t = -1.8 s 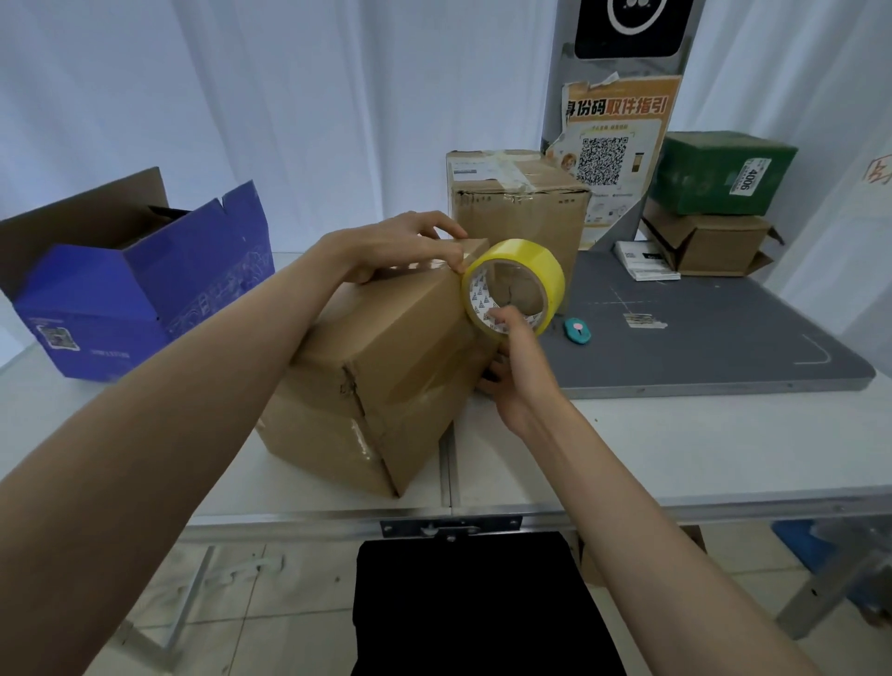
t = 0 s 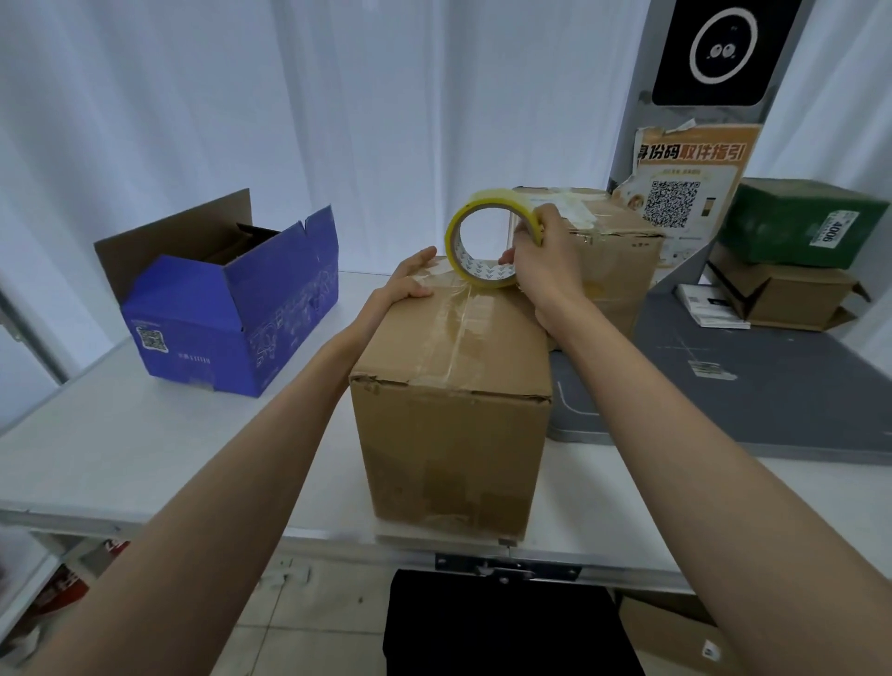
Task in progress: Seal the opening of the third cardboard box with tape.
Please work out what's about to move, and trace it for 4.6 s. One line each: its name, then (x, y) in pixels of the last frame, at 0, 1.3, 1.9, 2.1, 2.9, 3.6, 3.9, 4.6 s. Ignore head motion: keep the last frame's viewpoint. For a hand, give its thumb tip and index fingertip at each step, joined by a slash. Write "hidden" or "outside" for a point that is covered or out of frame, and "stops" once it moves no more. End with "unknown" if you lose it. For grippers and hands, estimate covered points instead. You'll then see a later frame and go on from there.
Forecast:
brown cardboard box with white barcode label: (453, 390) (450, 392) (442, 392) (444, 391) (443, 395) (417, 380) (428, 379) (424, 404)
yellow tape roll: (492, 240) (532, 242) (589, 248) (602, 276) (583, 329) (535, 275) (502, 241) (407, 255)
left hand: (431, 290)/(432, 252) (516, 314)/(452, 261) (504, 310)/(460, 262) (508, 312)/(465, 262) (506, 306)/(486, 267) (442, 264)/(443, 253) (457, 257)/(474, 294) (413, 313)/(407, 282)
right hand: (528, 234)/(519, 236) (566, 231)/(565, 239) (616, 250)/(603, 199) (623, 276)/(613, 225) (603, 330)/(601, 298) (513, 299)/(507, 316) (497, 265)/(498, 289) (421, 272)/(465, 280)

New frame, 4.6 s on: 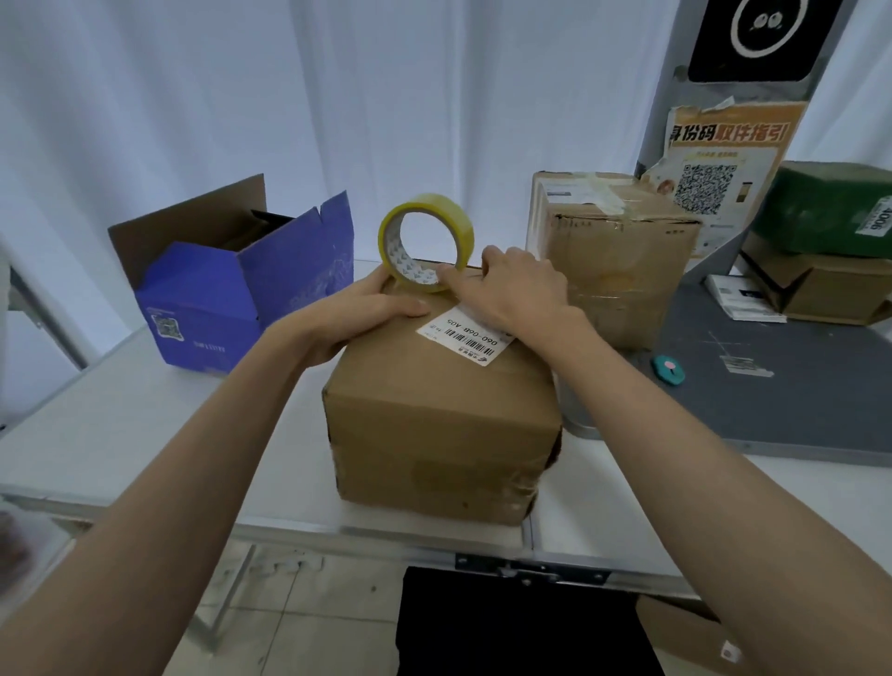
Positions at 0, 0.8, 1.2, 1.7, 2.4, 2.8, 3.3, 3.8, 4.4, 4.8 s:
yellow tape roll: (426, 243) (426, 246) (469, 248) (467, 249) (519, 256) (542, 262) (547, 263) (558, 267) (602, 304) (600, 348)
left hand: (433, 303)/(427, 270) (445, 302)/(427, 269) (447, 302)/(404, 257) (466, 309)/(432, 260) (465, 315)/(430, 263) (481, 322)/(443, 269) (527, 327)/(466, 265) (528, 331)/(472, 266) (527, 330)/(476, 268) (530, 330)/(493, 278)
right hand: (441, 260)/(486, 268) (448, 260)/(463, 274) (506, 244)/(504, 234) (489, 231)/(497, 233) (545, 243)/(530, 216) (558, 239)/(549, 212) (556, 244)/(556, 244) (567, 237)/(567, 246) (612, 276)/(623, 291) (607, 327)/(617, 342)

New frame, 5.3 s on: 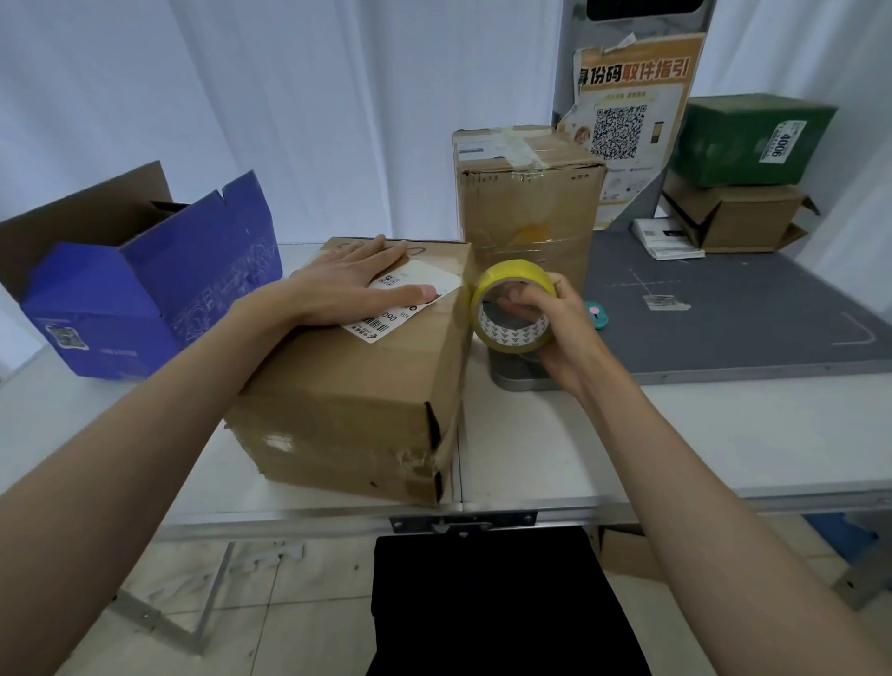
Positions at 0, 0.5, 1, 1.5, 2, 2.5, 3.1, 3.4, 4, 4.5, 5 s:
brown cardboard box with white barcode label: (355, 372) (348, 372) (337, 359) (389, 359) (371, 364) (361, 364) (356, 365) (354, 367) stops
yellow tape roll: (513, 307) (511, 299) (486, 258) (361, 173) (424, 191) (490, 240) (500, 269) (480, 256) (474, 254) (473, 267) (468, 265)
small teal box cutter: (596, 315) (596, 315) (596, 315) (596, 315) (596, 315) (596, 315) (596, 315) (596, 315) (596, 315) (596, 315) (576, 277)
left hand: (429, 292)/(407, 242) (421, 286)/(399, 234) (382, 251)/(374, 218) (367, 245)/(364, 201) (338, 260)/(328, 219) (334, 260)/(331, 218) (353, 247)/(363, 218) (450, 259)/(434, 204) (477, 248)/(446, 256) (482, 247)/(458, 263) (473, 246)/(447, 265)
right hand: (505, 296)/(520, 281) (511, 305)/(519, 294) (464, 280)/(450, 289) (382, 183)/(418, 204) (438, 162)/(444, 182) (488, 210)/(476, 201) (506, 248)/(501, 240) (484, 231)/(479, 224) (493, 246)/(482, 230) (474, 265)/(479, 247) (583, 318)/(571, 309)

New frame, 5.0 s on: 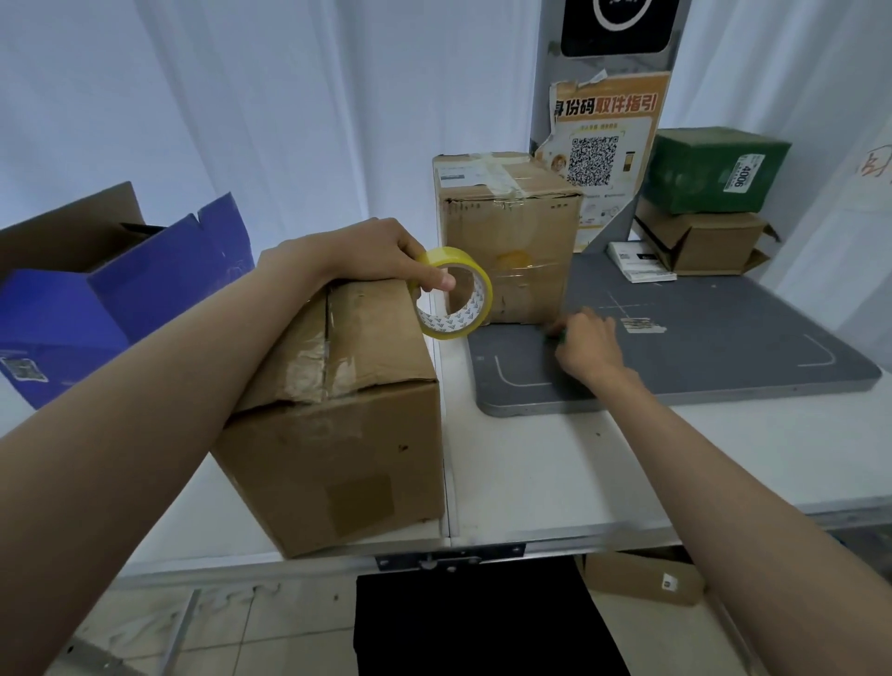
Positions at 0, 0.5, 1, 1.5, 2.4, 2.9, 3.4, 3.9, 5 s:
yellow tape roll: (452, 293) (447, 292) (449, 295) (450, 296) (449, 298) (450, 299) (450, 301) (444, 294) (432, 296)
small teal box cutter: (554, 301) (531, 257) (433, 231) (420, 242) (410, 260) (410, 258) (418, 271) hidden hidden
left hand: (457, 275)/(431, 292) (448, 248)/(424, 272) (419, 250)/(410, 264) (421, 250)/(412, 265) (400, 248)/(403, 254) (398, 248)/(401, 255) (407, 252)/(407, 262) (433, 257)/(421, 267) (412, 258)/(426, 275)
right hand: (564, 342)/(552, 332) (515, 255)/(518, 243) (439, 234)/(436, 212) (415, 246)/(430, 225) (410, 251)/(410, 233) (406, 249)/(409, 231) (412, 266)/(417, 246) (462, 238)/(460, 264) (396, 256)/(412, 269)

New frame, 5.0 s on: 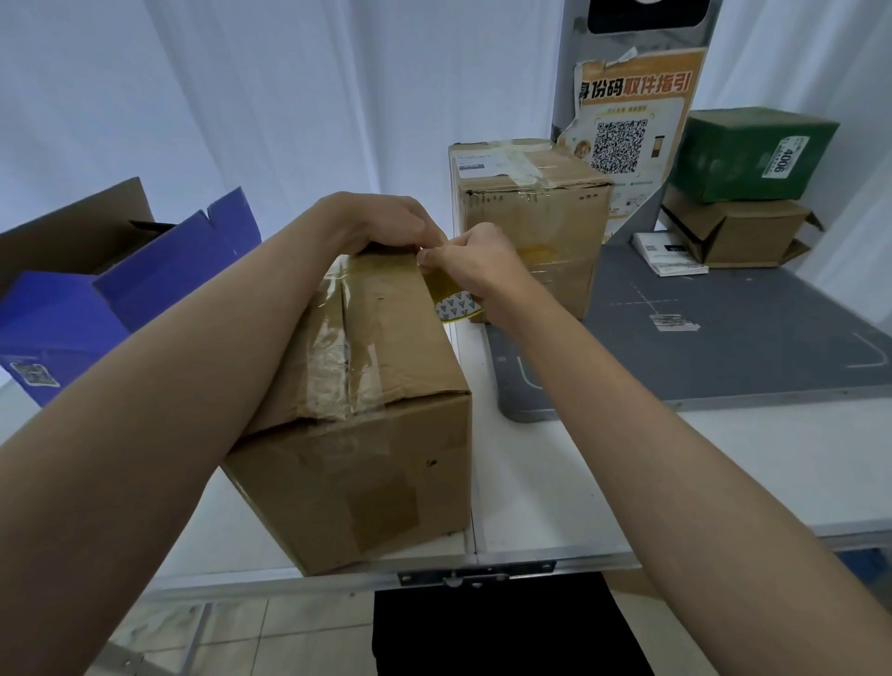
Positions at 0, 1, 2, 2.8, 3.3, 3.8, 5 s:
yellow tape roll: (453, 295) (459, 289) (544, 256) (557, 253) (571, 268) (572, 248) (541, 229)
small teal box cutter: hidden hidden hidden hidden hidden (602, 291) (569, 286)
left hand: (432, 255)/(446, 273) (448, 253)/(449, 266) (553, 215)/(539, 209) (540, 216)/(543, 206) (547, 225)/(552, 232) (544, 228)/(534, 212) (533, 207)/(513, 179)
right hand: (416, 254)/(432, 267) (470, 261)/(449, 241) (530, 270)/(559, 286) (540, 264)/(564, 280) (554, 256)/(563, 281) (551, 265)/(566, 277) (512, 264)/(520, 259)

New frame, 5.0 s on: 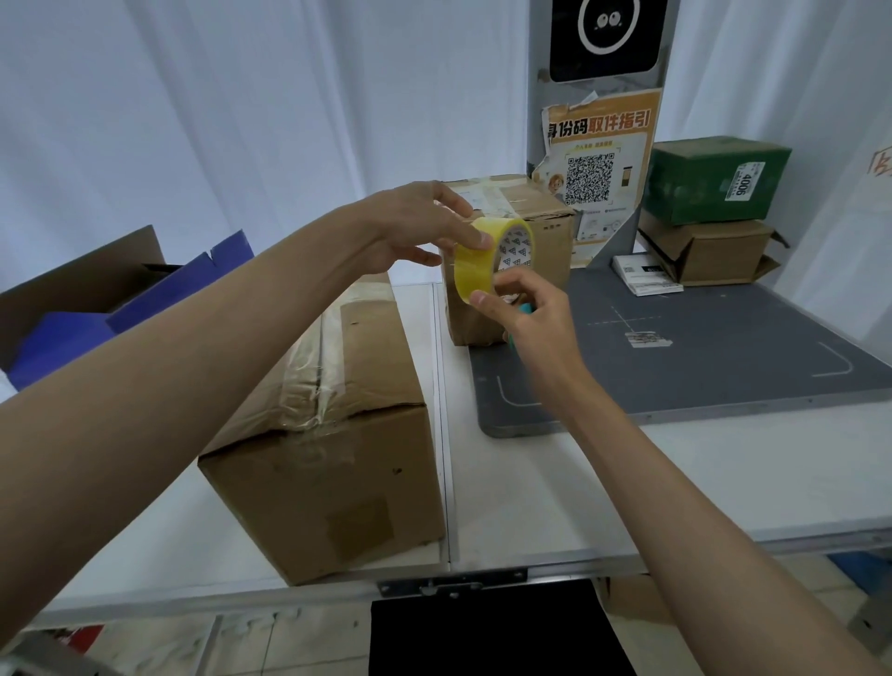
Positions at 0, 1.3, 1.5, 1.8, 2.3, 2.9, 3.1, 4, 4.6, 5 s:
brown cardboard box with white barcode label: (328, 429) (328, 429) (328, 429) (337, 422) (348, 422) (340, 422) (343, 423) (301, 434) (294, 427) (287, 424)
yellow tape roll: (493, 259) (469, 328) (477, 363) (441, 380) stops
small teal box cutter: (525, 308) (558, 373) (561, 380) stops
left hand: (489, 240)/(475, 216) (392, 219)/(377, 211) (349, 231)/(352, 240) (353, 282)/(317, 269) (319, 276)/(312, 278) (337, 263)/(297, 281) (353, 265)/(346, 253) (359, 312)/(312, 278) (350, 303)/(298, 276) (347, 301)/(296, 275)
right hand: (475, 290)/(484, 286) (473, 337)/(477, 330) (479, 379)/(486, 381) (368, 257)/(405, 253) (359, 279)/(375, 264) (363, 279)/(380, 264) (363, 276)/(382, 261) (383, 268)/(396, 275) (415, 330)/(391, 356) (405, 256)/(370, 287)

